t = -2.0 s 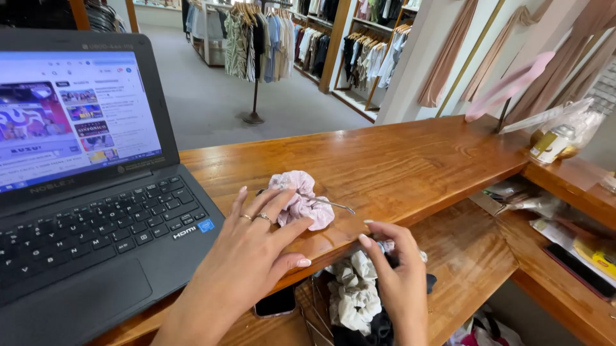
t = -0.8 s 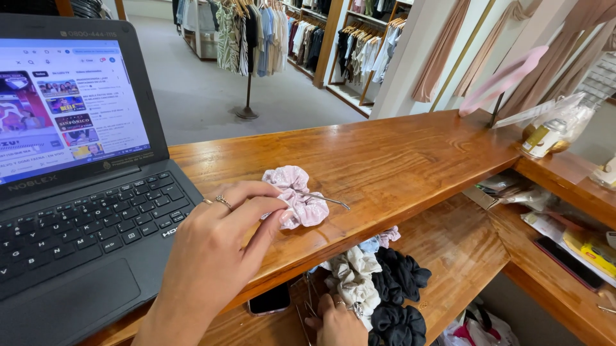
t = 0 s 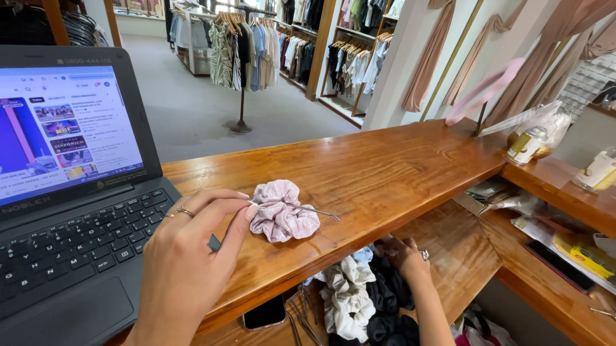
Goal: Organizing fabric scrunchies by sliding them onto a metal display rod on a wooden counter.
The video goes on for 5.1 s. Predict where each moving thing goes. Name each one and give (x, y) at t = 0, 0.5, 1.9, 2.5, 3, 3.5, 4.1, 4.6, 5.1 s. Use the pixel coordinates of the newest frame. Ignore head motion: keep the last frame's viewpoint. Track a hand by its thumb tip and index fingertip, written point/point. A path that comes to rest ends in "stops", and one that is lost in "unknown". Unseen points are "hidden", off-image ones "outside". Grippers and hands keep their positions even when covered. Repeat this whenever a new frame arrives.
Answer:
metal display rod: (296, 207) (295, 206) (329, 197) (336, 203) (325, 193) (322, 203) (321, 215) (327, 222) (330, 204)
pair of pink scrunchies: (283, 211) (283, 211) (297, 214) (306, 229) (294, 220) (295, 230) (297, 238) (298, 243) (293, 199)
pink scrunchie: (387, 246) (431, 230) (366, 210) (348, 219) (354, 208) (401, 206) (342, 241) (342, 251) (327, 216)
left hand: (248, 213)/(247, 210) (248, 215)/(248, 210) (268, 223)/(266, 184) (286, 227)/(279, 193) (268, 217)/(266, 197) (268, 222)/(271, 209) (259, 226)/(271, 210) (272, 228)/(278, 190) (289, 221)/(272, 208)
right hand: (390, 254)/(386, 243) (439, 220)/(446, 212) (370, 192)/(354, 220) (375, 187)/(367, 217) (385, 201)/(376, 185) (395, 212)/(440, 166) (379, 219)/(371, 199) (358, 229)/(352, 222) (356, 209)/(345, 204)

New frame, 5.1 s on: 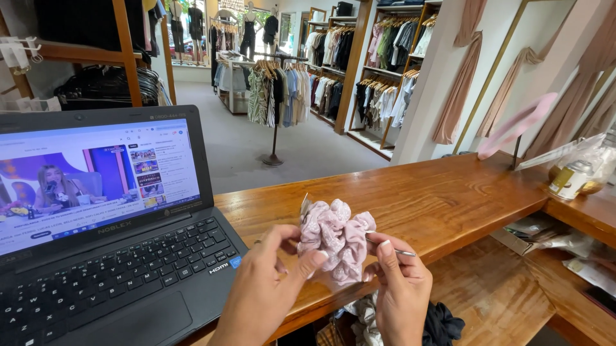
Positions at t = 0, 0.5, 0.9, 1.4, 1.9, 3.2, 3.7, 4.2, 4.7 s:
metal display rod: (358, 237) (344, 234) (349, 246) (344, 242) (352, 251) (323, 241) stops
pair of pink scrunchies: (324, 233) (325, 249) (324, 251) (324, 244) (322, 245) (311, 239) stops
pink scrunchie: (356, 248) (362, 248) (360, 260) (348, 257) (357, 256) (342, 249) stops
metal display rod: hidden hidden hidden hidden hidden (340, 341) (347, 333) (369, 330) (360, 303)
left hand: (321, 252)/(306, 240) (335, 288)/(327, 241) (316, 258)/(298, 238) (329, 299)/(328, 255) (331, 300)/(327, 249) (331, 282)/(331, 270) (332, 286)/(332, 274) (333, 318)/(371, 306) (333, 313)/(334, 292)
right hand: (384, 244)/(373, 238) (378, 241)/(371, 235) (378, 246)/(373, 246) (351, 246)/(351, 242) (368, 253)/(365, 246) outside (351, 339)/(355, 341) (375, 324)/(367, 329) (393, 291)/(373, 292)

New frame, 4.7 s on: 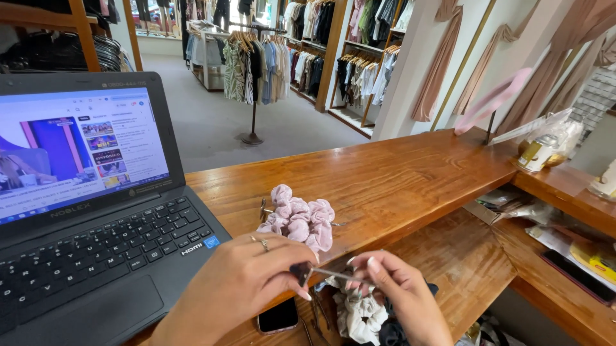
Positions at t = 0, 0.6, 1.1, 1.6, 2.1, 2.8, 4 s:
metal display rod: (337, 275) (303, 214) (318, 236) (355, 271) (362, 271) (382, 263) (335, 221)
white scrunchie: (363, 318) (363, 315) (401, 282) (367, 292) (341, 282) (268, 289) (227, 263)
white scrunchie: hidden (357, 320) (357, 320) hidden hidden hidden (372, 306)
left hand: (309, 286)/(310, 265) (270, 239)/(269, 221) (278, 248)/(285, 231) (308, 266)/(309, 260) (314, 265)/(314, 254) (310, 266)/(310, 249) (280, 234)/(282, 225)
right hand: (370, 262)/(350, 264) (366, 286)/(370, 274) (427, 265)/(419, 263) (356, 259)/(365, 250) (382, 274)/(371, 245) (377, 260)/(358, 253) (365, 324)/(372, 309)

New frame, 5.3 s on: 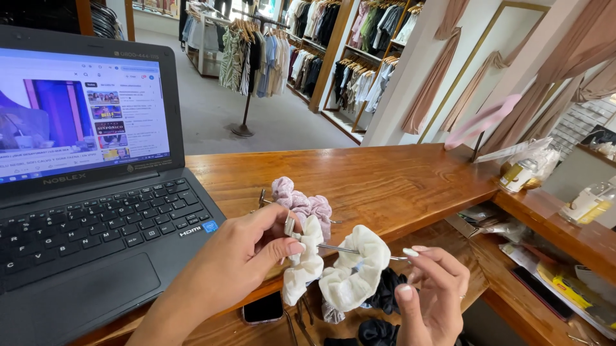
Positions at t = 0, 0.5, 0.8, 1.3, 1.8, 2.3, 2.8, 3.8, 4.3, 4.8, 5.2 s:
metal display rod: (346, 250) (358, 257) (355, 255) (424, 248) (372, 206) (357, 201) (354, 205) stops
white scrunchie: (303, 260) (304, 266) (301, 261) (372, 244) (350, 206) (334, 196) stops
white scrunchie: (355, 268) (336, 268) (329, 255) (404, 250) (370, 218) (357, 202) (364, 205) stops
metal display rod: hidden hidden hidden hidden hidden hidden hidden (307, 312) (307, 316) (370, 311) (373, 297)
left hand: (298, 242)/(295, 239) (302, 246)/(295, 240) (301, 240)/(296, 232) (277, 207)/(273, 177) (251, 193)/(242, 172) (247, 192)/(237, 170) (248, 190)/(239, 170) (258, 194)/(250, 177) (261, 196)/(254, 180) (307, 253)/(311, 241) (311, 291)/(321, 269)
right hand: (407, 285)/(413, 256) (362, 282)/(367, 243) unknown

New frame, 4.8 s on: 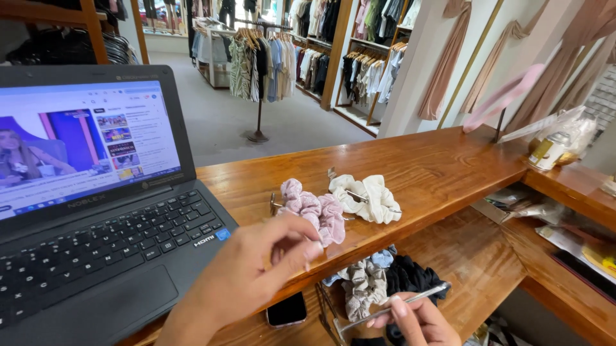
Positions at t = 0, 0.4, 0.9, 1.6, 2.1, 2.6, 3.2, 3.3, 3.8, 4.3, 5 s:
metal display rod: (392, 308) (392, 293) (363, 268) (356, 270) (352, 266) (348, 263) (344, 274) (346, 275) (367, 291) (352, 255) (350, 256)
beige scrunchie: (367, 284) (367, 284) (367, 284) (367, 284) (367, 285) (416, 287) (402, 298) (402, 297) (365, 290) (310, 269) (309, 271)
left hand: (314, 254)/(319, 241) (320, 292)/(333, 269) (310, 278)/(318, 245) (298, 264)/(304, 243) (301, 257)/(304, 241) (296, 256)/(300, 241) (298, 264)/(303, 249) (299, 263)/(303, 250) (316, 280)/(319, 263) (296, 256)/(300, 232) (296, 255)/(298, 233)
right hand: (393, 301)/(383, 309) (399, 291)/(387, 279) (383, 271)/(361, 271) (394, 290)/(395, 279) (375, 297)/(379, 287) (435, 292)/(424, 284) (398, 299)/(433, 260) (393, 299)/(434, 259) (357, 297)/(382, 262) (388, 285)/(391, 273) (331, 282)/(349, 281)

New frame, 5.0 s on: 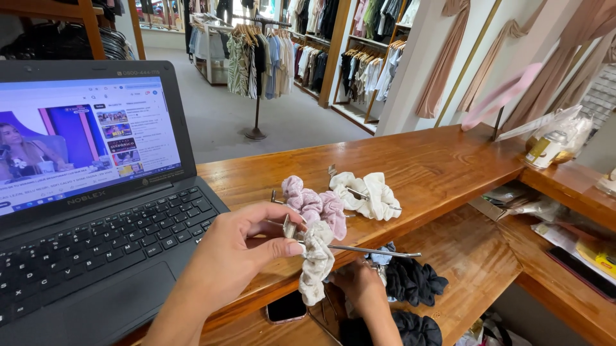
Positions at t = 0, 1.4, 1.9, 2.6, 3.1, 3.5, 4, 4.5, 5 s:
metal display rod: (353, 249) (369, 280) (351, 239) (343, 233) (324, 253) (308, 213) (305, 227) (305, 226) (311, 225)
beige scrunchie: (316, 262) (325, 278) (308, 255) (305, 250) (287, 274) (278, 218) (267, 199) (276, 208) (270, 208)
beige scrunchie: (358, 277) (372, 294) (351, 260) (345, 256) (329, 284) (324, 220) (302, 219) (291, 216) (292, 214)
left hand: (301, 248)/(303, 226) (312, 267)/(315, 251) (290, 242)/(292, 219) (288, 238)/(289, 219) (270, 250)/(276, 230) (255, 218)/(257, 198) (297, 254)/(300, 237) (282, 247)/(285, 224) (293, 231)/(298, 211)
right hand: (332, 277)/(349, 276) (355, 300)/(394, 250) (413, 283)/(416, 271) (369, 289)/(372, 274) (351, 265)/(343, 259) (338, 228)/(330, 222) (313, 238)/(311, 230) (345, 244)/(347, 233) (328, 342)/(346, 340)

